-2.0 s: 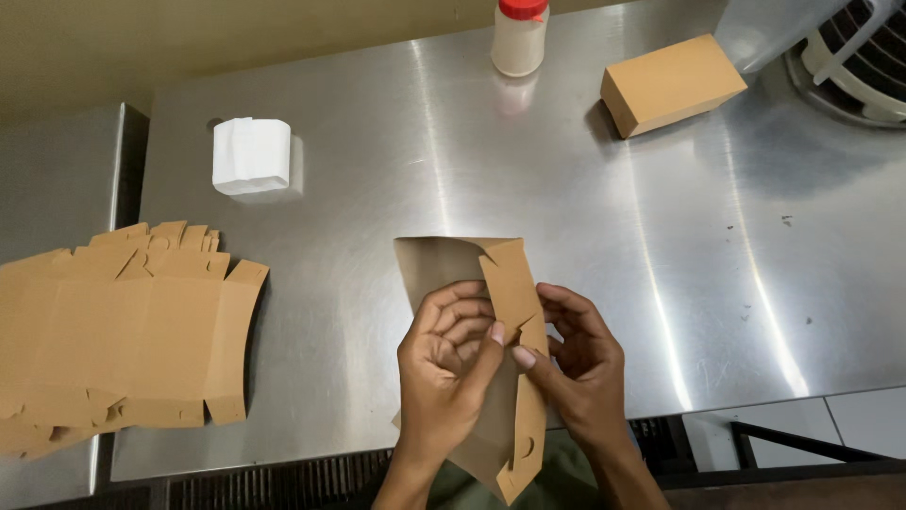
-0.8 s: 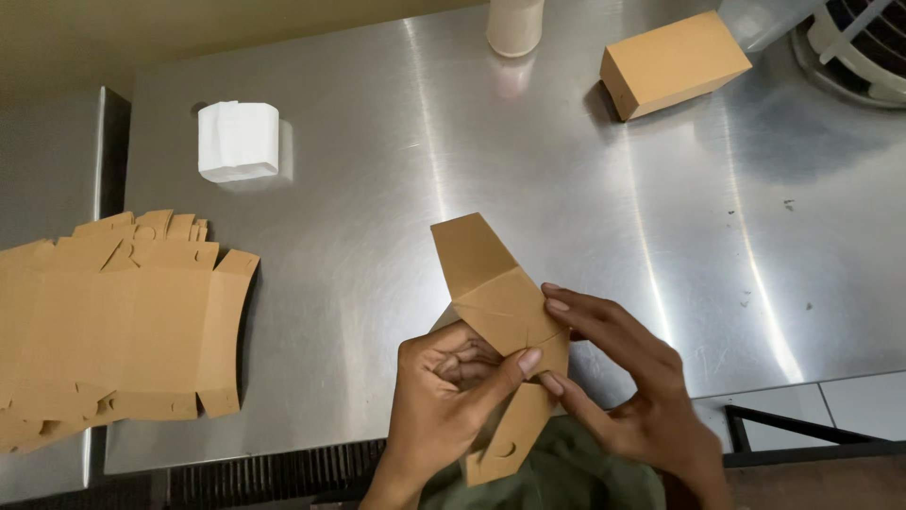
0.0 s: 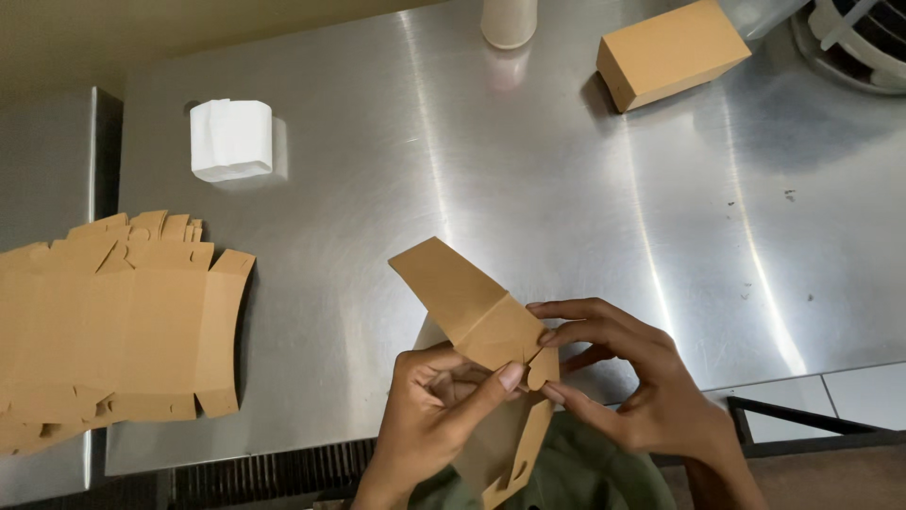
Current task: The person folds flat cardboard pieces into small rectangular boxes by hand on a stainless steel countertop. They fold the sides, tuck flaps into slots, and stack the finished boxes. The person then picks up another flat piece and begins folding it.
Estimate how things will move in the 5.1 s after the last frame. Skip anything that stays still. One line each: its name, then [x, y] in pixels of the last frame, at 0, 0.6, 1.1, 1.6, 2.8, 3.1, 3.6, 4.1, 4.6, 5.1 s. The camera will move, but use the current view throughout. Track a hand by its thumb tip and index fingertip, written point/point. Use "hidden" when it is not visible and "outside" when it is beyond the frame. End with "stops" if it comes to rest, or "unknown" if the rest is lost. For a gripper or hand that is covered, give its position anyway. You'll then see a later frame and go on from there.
brown cardboard box blank: [493, 347] [470, 363] [462, 386] [458, 404] [468, 367] [459, 370] [457, 361] [459, 365] [460, 359] [456, 366]
left hand: [518, 373]/[528, 370] [506, 391]/[511, 397] [497, 420]/[498, 407] [498, 419]/[491, 399] [493, 407]/[502, 409] [496, 413]/[508, 391] [498, 418]/[509, 388] [510, 419]/[519, 425] [502, 414]/[514, 402] [504, 420]/[512, 413]
right hand: [548, 389]/[542, 343] [520, 388]/[518, 326] [503, 420]/[498, 346] [503, 404]/[493, 353] [515, 418]/[534, 386] [516, 411]/[539, 389] [531, 397]/[551, 396] [530, 397]/[547, 391] [523, 388]/[540, 390] [521, 396]/[538, 397]

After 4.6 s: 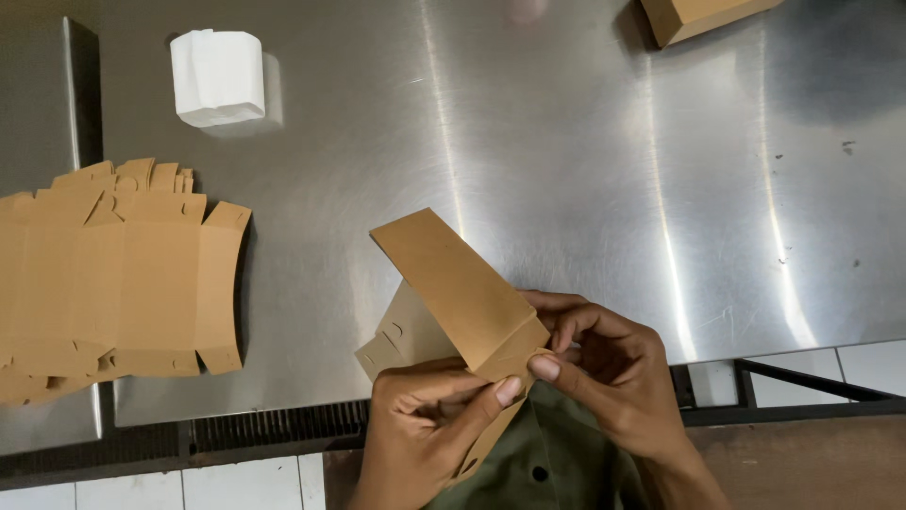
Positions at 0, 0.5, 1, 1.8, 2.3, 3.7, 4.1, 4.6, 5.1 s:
brown cardboard box blank: [470, 326] [466, 333] [469, 348] [482, 309] [482, 302] [515, 330] [557, 281] [573, 286] [551, 274]
left hand: [515, 386]/[529, 373] [518, 393]/[526, 386] [493, 400]/[495, 386] [538, 317]/[536, 343] [531, 299]/[522, 317] [570, 431]/[490, 250] [569, 361]/[510, 286] [543, 412]/[513, 281] [500, 312]/[490, 267]
right hand: [539, 358]/[557, 360] [537, 367]/[555, 369] [532, 364]/[546, 359] [548, 326]/[551, 298] [549, 297]/[548, 295] [562, 295]/[529, 293] [601, 374]/[544, 329] [540, 328]/[539, 315] [554, 333]/[555, 337]

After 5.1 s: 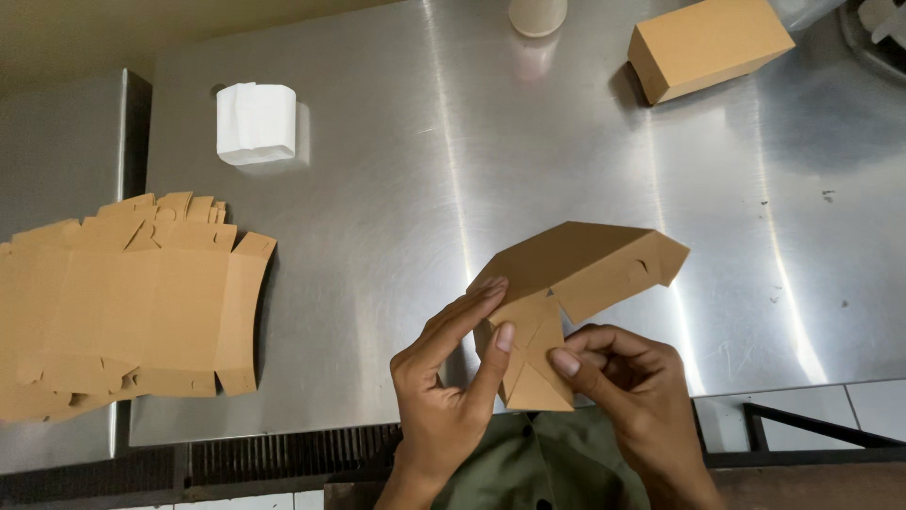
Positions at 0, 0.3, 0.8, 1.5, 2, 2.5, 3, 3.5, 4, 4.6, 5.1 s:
brown cardboard box blank: [555, 300] [553, 299] [544, 304] [548, 315] [565, 317] [575, 326] [593, 327] [608, 330] [599, 322] [595, 317] [592, 311]
left hand: [509, 332]/[501, 292] [502, 344]/[503, 306] [515, 359]/[502, 338] [510, 353]/[495, 331] [581, 448]/[539, 330] [575, 439]/[540, 348] [578, 445]/[559, 326] [539, 357]/[543, 321] [597, 471]/[545, 338] [592, 440]/[536, 344] [592, 430]/[543, 333]
right hand: [558, 357]/[559, 361] [558, 349]/[557, 358] [556, 348]/[548, 345] [573, 340]/[537, 352] [553, 358]/[530, 348] [552, 367]/[538, 365] [577, 363]/[568, 350] [608, 366]/[606, 337] [578, 359]/[579, 304] [557, 365]/[561, 296] [568, 348]/[565, 268]

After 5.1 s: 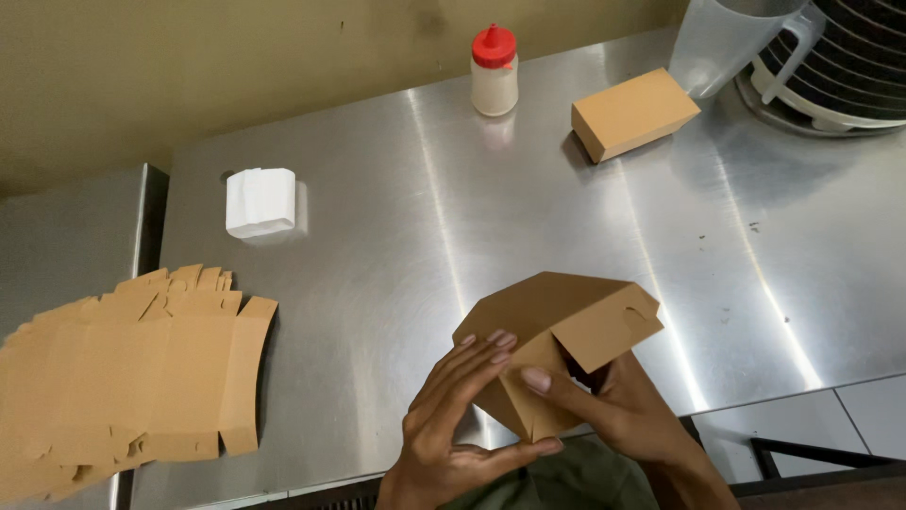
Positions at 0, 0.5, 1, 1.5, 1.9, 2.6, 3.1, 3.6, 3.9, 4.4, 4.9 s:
brown cardboard box blank: [549, 337] [455, 298] [487, 296] [476, 286] [435, 369] [480, 350] [481, 355] [484, 349] [494, 354] [473, 346] [499, 362]
left hand: [561, 443]/[507, 356] [453, 401]/[386, 320] [417, 420]/[393, 322] [442, 383]/[403, 358] [498, 354]/[488, 327] [511, 396]/[520, 376] [494, 384]/[511, 368] [500, 383]/[511, 388] [504, 413]/[524, 377] [503, 398]/[507, 373] [512, 396]/[507, 412]
right hand: [531, 370]/[528, 305] [594, 350]/[568, 340] [568, 342]/[530, 331] [555, 318]/[556, 284] [504, 375]/[508, 328] [515, 371]/[517, 307] [516, 366]/[496, 339] [528, 384]/[508, 351] [524, 408]/[518, 368] [527, 401]/[512, 389] [521, 408]/[520, 417]

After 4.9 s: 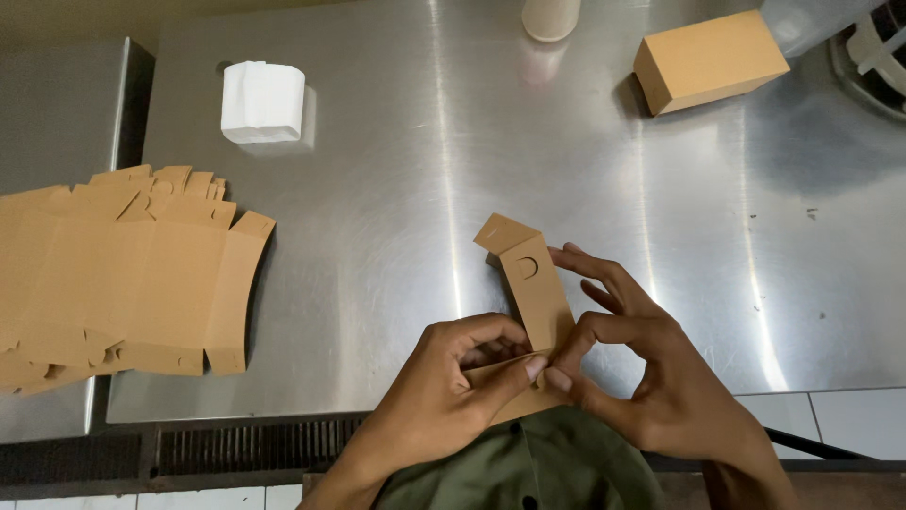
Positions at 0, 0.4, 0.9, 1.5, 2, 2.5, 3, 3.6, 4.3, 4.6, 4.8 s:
brown cardboard box blank: [535, 323] [510, 301] [503, 300] [507, 306] [515, 305] [516, 304] [500, 300] [505, 302] [500, 306] [484, 310] [477, 311]
left hand: [546, 362]/[537, 378] [522, 338]/[544, 321] [522, 339]/[524, 323] [520, 339]/[521, 339] [524, 337]/[520, 342] [533, 337]/[531, 339] [518, 327]/[514, 335] [521, 330]/[520, 338] [522, 331]/[520, 342] [512, 336]/[514, 344] [497, 338]/[491, 368]
right hand: [556, 377]/[554, 387] [551, 361]/[543, 328] [573, 339]/[544, 333] [570, 371]/[541, 364] [575, 374]/[538, 368] [548, 368]/[541, 358] [549, 369]/[539, 360] [583, 390]/[544, 362] [553, 362]/[536, 355] [565, 337]/[553, 298] [561, 341]/[556, 315]

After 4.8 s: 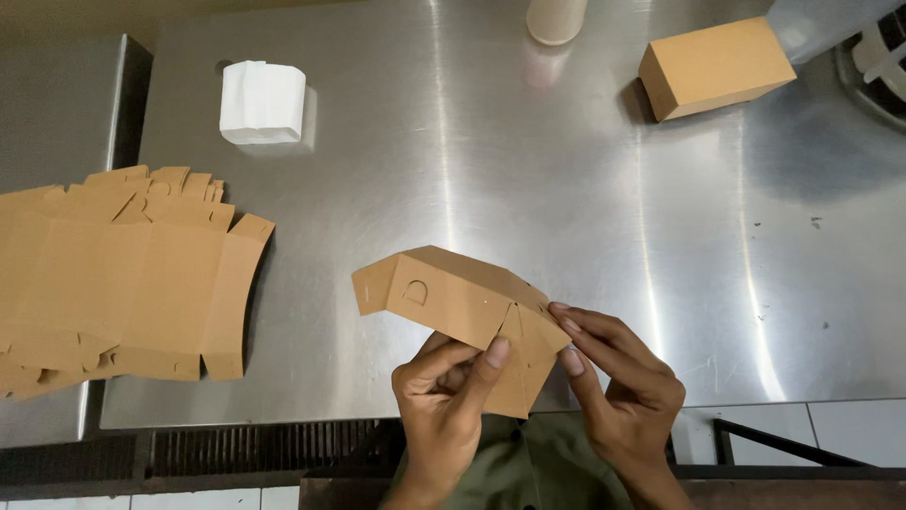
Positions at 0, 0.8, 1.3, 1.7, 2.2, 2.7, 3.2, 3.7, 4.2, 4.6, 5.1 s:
brown cardboard box blank: [481, 319] [498, 304] [494, 295] [465, 317] [460, 310] [456, 308] [473, 362] [476, 377] [484, 364] [486, 362] [484, 356]
left hand: [501, 347]/[495, 376] [526, 360]/[522, 361] [514, 318]/[514, 337] [511, 355]/[509, 318] [509, 355]/[500, 325] [508, 353]/[490, 319] [534, 431]/[514, 353] [540, 448]/[496, 358] [529, 420]/[498, 456] [528, 398]/[483, 441] [525, 393]/[510, 418]
right hand: [567, 350]/[562, 324] [567, 359]/[561, 307] [573, 332]/[575, 328] [546, 366]/[552, 333] [542, 362]/[547, 329] [539, 362]/[546, 332] [566, 411]/[576, 362] [589, 429]/[591, 390] [591, 416]/[604, 370] [591, 409]/[593, 389] [571, 405]/[586, 375]

